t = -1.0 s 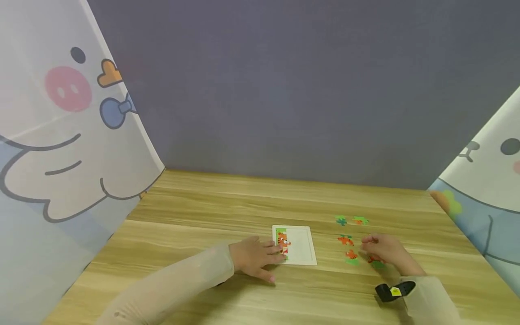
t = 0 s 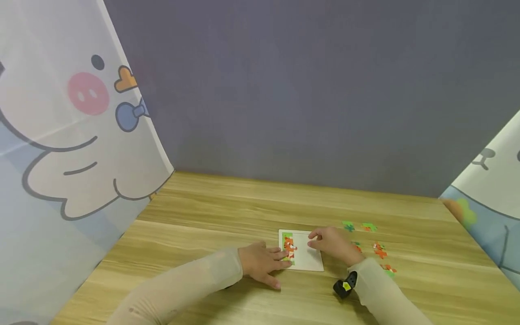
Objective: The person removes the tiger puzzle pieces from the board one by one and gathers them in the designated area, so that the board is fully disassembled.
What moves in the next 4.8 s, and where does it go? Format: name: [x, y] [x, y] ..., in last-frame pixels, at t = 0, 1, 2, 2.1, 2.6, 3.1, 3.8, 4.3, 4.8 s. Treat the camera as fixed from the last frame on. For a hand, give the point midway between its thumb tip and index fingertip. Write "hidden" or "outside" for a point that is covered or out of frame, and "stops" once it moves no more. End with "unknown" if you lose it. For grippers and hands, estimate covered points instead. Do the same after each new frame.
green puzzle piece with tiger ear: [288, 237] [288, 237] [289, 234] [289, 234] [289, 234] [298, 231] [318, 231] [334, 234] [348, 236]
left hand: [287, 284] [286, 284] [285, 283] [285, 283] [286, 282] [285, 279] [290, 246] [290, 250] [288, 251]
right hand: [309, 248] [294, 251] [292, 245] [292, 246] [292, 245] [302, 241] [323, 233] [338, 235] [353, 236]

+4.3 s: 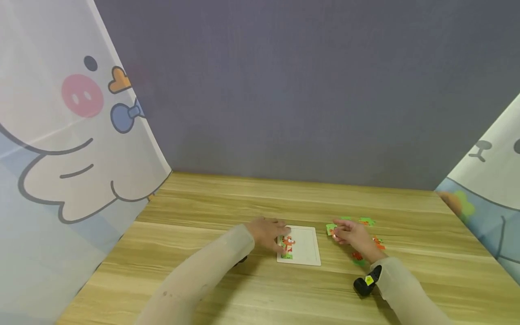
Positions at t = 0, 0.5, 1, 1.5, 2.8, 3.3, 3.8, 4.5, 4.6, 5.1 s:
green puzzle piece with tiger ear: [332, 230] [347, 232] [362, 234] [376, 235] hidden hidden [403, 244] stops
right hand: [336, 231] [352, 232] [368, 234] [387, 235] unknown

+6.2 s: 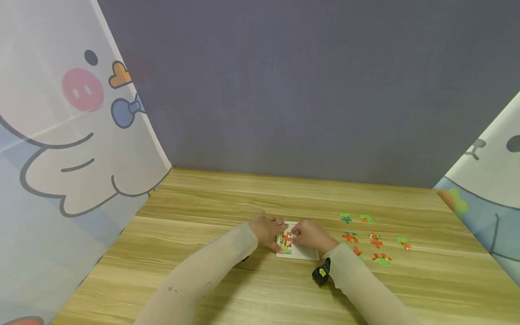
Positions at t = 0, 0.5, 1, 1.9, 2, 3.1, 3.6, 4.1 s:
orange and white tiger face puzzle piece: [287, 238] [287, 238] [288, 237] [287, 234] [289, 233] [298, 236] [299, 238] [321, 240]
right hand: [293, 244] [291, 244] [292, 243] [292, 242] [293, 241] [301, 239] [303, 241] [326, 242]

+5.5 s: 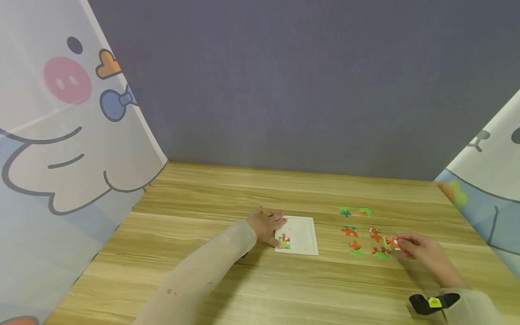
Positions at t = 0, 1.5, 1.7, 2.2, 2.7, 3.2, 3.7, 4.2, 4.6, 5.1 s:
orange and white tiger face puzzle piece: [392, 243] [404, 252] [404, 253] [407, 253] stops
right hand: [405, 243] [418, 255] [419, 256] unknown

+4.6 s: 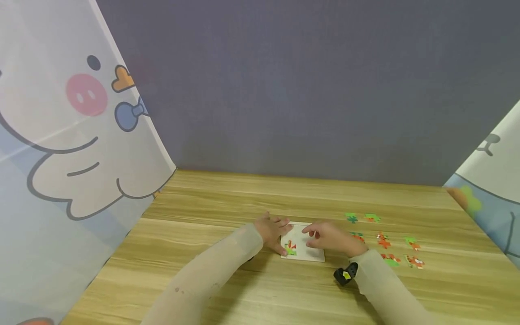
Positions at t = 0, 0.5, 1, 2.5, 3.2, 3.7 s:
green puzzle piece with tiger leg: [291, 249] [291, 249] [290, 248] [295, 247] [320, 236] hidden
right hand: [305, 245] [296, 248] [293, 255] [294, 246] [322, 233] unknown

